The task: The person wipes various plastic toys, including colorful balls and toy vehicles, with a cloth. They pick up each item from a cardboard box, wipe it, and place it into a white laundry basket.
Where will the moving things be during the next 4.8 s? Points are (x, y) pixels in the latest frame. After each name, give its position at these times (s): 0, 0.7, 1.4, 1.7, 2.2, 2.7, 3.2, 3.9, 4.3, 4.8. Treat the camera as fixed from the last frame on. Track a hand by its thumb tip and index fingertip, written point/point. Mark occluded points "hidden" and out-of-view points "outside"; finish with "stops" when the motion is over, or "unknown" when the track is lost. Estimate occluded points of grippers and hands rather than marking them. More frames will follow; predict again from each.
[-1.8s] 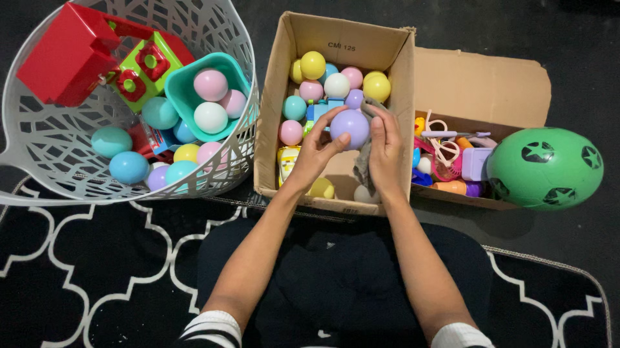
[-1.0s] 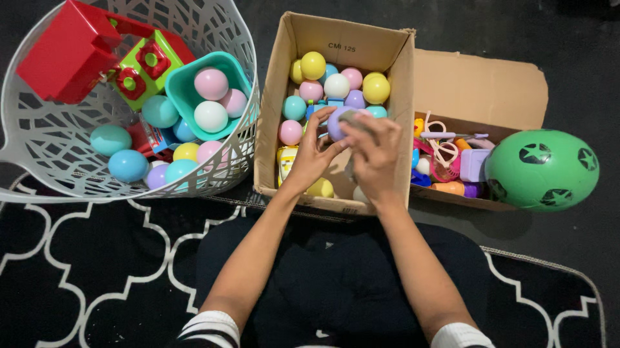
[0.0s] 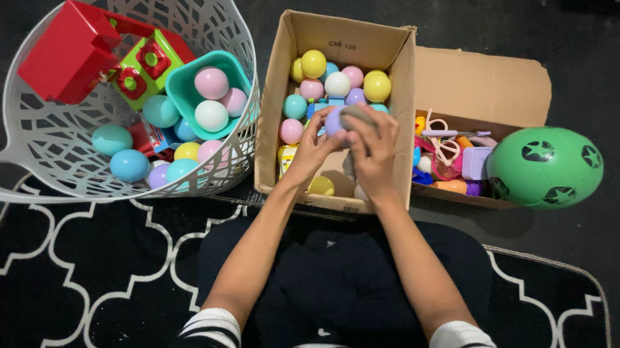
purple plastic ball: (338, 122) (342, 129) (343, 117) (350, 130) (318, 109) (199, 134) (230, 131) stops
yellow plastic ball: (314, 64) (314, 64) (314, 64) (314, 64) (314, 64) (314, 64) (314, 64) (321, 66) (324, 73) (337, 95)
gray wiping cloth: (356, 130) (351, 135) (370, 144) (364, 154) (361, 152) (368, 154) (368, 160) (371, 158) (373, 159) (383, 132)
left hand: (343, 133)/(339, 109) (349, 148)/(343, 116) (324, 122)/(332, 106) (336, 138)/(337, 109) (325, 122)/(302, 90) (213, 144)/(195, 113) (244, 128)/(227, 111) (330, 81)/(333, 55) (326, 87)/(325, 57) (342, 110)/(326, 80)
right hand: (350, 135)/(348, 121) (340, 142)/(337, 131) (386, 117)/(377, 104) (372, 123)/(366, 109) (366, 132)/(363, 122) (374, 127)/(370, 117) (373, 130)/(368, 120) (376, 128)/(373, 119) (377, 127)/(373, 118) (390, 117)/(405, 95)

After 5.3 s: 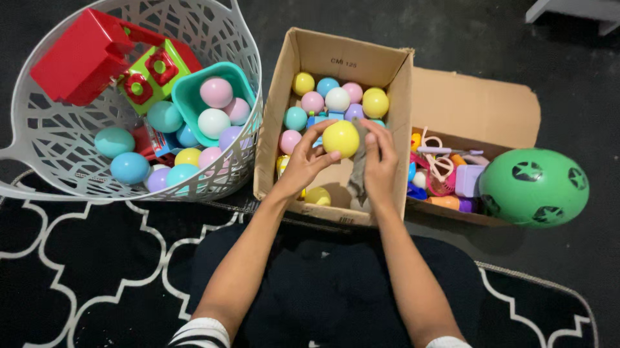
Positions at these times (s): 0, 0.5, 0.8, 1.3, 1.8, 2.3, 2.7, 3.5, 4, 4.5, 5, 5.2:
yellow plastic ball: (341, 139) (340, 138) (335, 135) (339, 135) (338, 135) (337, 128) (349, 132) (344, 140) (335, 127) (339, 133) (340, 134) (343, 144)
gray wiping cloth: (358, 166) (355, 163) (353, 158) (354, 160) (354, 154) (344, 145) (358, 166) (356, 165) (353, 153) (349, 156) (350, 157) (360, 166)
left hand: (339, 155)/(336, 123) (338, 156)/(335, 121) (338, 154)/(332, 118) (335, 155)/(328, 120) (341, 151)/(333, 116) (322, 133)/(323, 121) (330, 139)/(337, 116) (344, 155)/(336, 123) (329, 137)/(325, 109) (342, 153)/(329, 119) (342, 155)/(336, 115) (346, 168)/(346, 129)
right hand: (368, 133)/(362, 122) (364, 135)/(359, 122) (352, 144)/(352, 131) (369, 133)/(362, 120) (354, 145)/(359, 127) (333, 156)/(332, 139) (376, 127)/(368, 115) (375, 133)/(366, 123) (354, 141)/(359, 123) (351, 150)/(349, 137) (345, 156)/(347, 141) (363, 138)/(360, 126)

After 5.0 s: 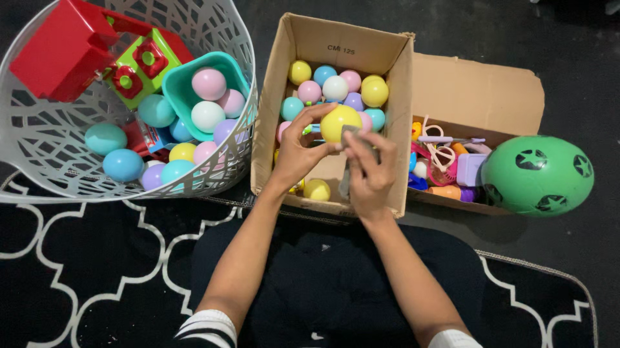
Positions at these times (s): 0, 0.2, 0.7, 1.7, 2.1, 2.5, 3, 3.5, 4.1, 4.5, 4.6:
yellow plastic ball: (341, 126) (344, 136) (350, 140) (355, 142) (355, 144) (360, 137) (340, 136) (254, 111) (194, 139) (156, 145) (156, 145)
gray wiping cloth: (352, 150) (362, 158) (367, 161) (356, 176) (359, 161) (371, 151) (355, 149) (364, 151) (373, 157) stops
left hand: (343, 148)/(337, 107) (347, 161)/(347, 121) (351, 163)/(353, 122) (351, 147)/(348, 137) (346, 146)/(355, 132) (340, 138)/(348, 117) (322, 131)/(342, 124) (268, 125)/(247, 88) (192, 143)/(189, 118) (212, 136)/(198, 112) (248, 120)/(240, 100)
right hand: (346, 149)/(349, 133) (365, 129)/(362, 117) (375, 129)/(370, 118) (365, 145)/(365, 127) (368, 143)/(361, 130) (366, 131)/(377, 109) (333, 158)/(361, 115) (348, 150)/(360, 127) (359, 149)/(372, 129) (364, 144)/(380, 124) (364, 146)/(380, 124)

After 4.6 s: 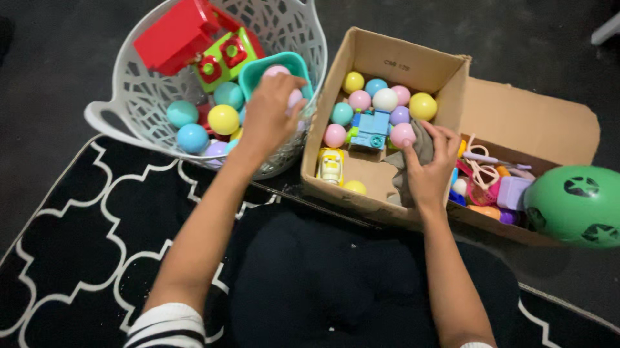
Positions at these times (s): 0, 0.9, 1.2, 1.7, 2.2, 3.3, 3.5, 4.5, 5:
pink plastic ball: (402, 135) (399, 136) (402, 117) (376, 135) (387, 142) (382, 136) (378, 132) (387, 130) (397, 139)
gray wiping cloth: (411, 158) (436, 157) (436, 155) (389, 148) (395, 166) (394, 163) (395, 148) (396, 147) (401, 169)
left hand: (305, 103)/(303, 84) (402, 139)/(407, 125) (393, 124)/(403, 99) (373, 136)/(375, 119) (385, 155)/(384, 124) (373, 138)/(371, 125) (369, 134)/(369, 121) (384, 144)/(381, 111) (391, 154)/(382, 119)
right hand: (404, 144)/(423, 125) (429, 142)/(448, 125) (431, 140)/(452, 123) (365, 160)/(380, 132) (409, 136)/(403, 122) (402, 137)/(406, 119) (386, 149)/(389, 127) (382, 147)/(384, 132) (428, 132)/(411, 121)

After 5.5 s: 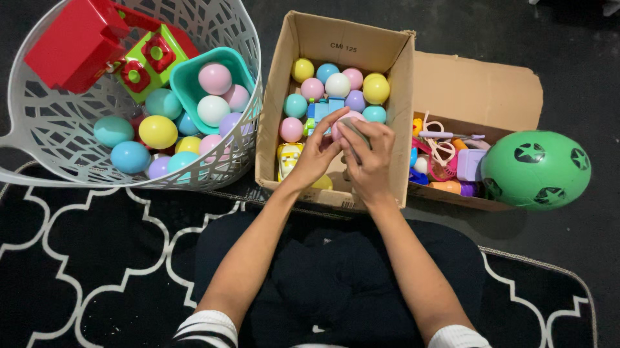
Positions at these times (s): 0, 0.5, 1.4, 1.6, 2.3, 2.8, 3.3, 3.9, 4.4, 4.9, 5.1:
pink plastic ball: (349, 129) (351, 128) (358, 134) (354, 133) (346, 133) (330, 115) (339, 126) (350, 137) (280, 111) (198, 134) (188, 135)
gray wiping cloth: (355, 142) (359, 159) (366, 161) (359, 161) (360, 139) (356, 159) (356, 148) (362, 166) (354, 152) (362, 148) (365, 148)
left hand: (347, 141)/(346, 109) (350, 149)/(337, 113) (354, 156)/(349, 114) (351, 144)/(350, 112) (351, 152)/(341, 116) (316, 118)/(322, 104) (323, 128)/(330, 115) (340, 148)/(341, 114) (303, 134)/(284, 92) (202, 142)/(209, 113) (202, 135)/(212, 109)
right hand: (341, 142)/(341, 126) (375, 122)/(369, 109) (385, 116)/(367, 110) (367, 127)/(363, 116) (352, 136)/(349, 124) (365, 123)/(361, 113) (345, 143)/(344, 126) (374, 123)/(365, 117) (344, 143)/(348, 122) (358, 135)/(365, 115) (360, 134)/(369, 116)

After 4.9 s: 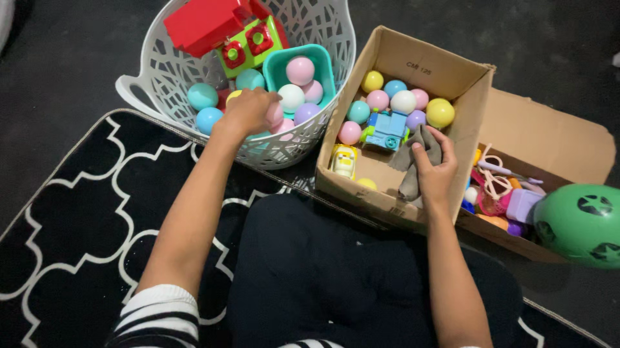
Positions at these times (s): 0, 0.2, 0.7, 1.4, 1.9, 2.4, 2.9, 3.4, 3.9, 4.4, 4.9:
yellow plastic ball: hidden hidden (435, 161) (422, 172) (421, 128) (392, 128) (380, 104) (381, 110) (403, 182) (398, 164) (396, 122)
gray wiping cloth: (417, 159) (419, 160) (455, 165) (470, 172) (465, 163) (425, 146) (400, 146) (435, 145) (433, 153) (424, 154) (444, 147)
left hand: (268, 123)/(280, 99) (269, 117)/(284, 96) (389, 131)/(400, 120) (412, 173)/(432, 160) (413, 146)/(412, 109) (382, 140)/(390, 120) (364, 107)/(376, 101) (366, 112)/(371, 107) (387, 194)/(407, 168) (383, 178)/(403, 150) (392, 138)/(387, 114)
right hand: (416, 146)/(426, 129) (417, 146)/(430, 130) (454, 150)/(469, 132) (475, 156)/(490, 140) (479, 146)/(491, 127) (443, 136)/(445, 127) (398, 184)/(419, 140) (476, 138)/(462, 146) (458, 139)/(454, 120) (446, 154)/(456, 124) (447, 142)/(453, 133)

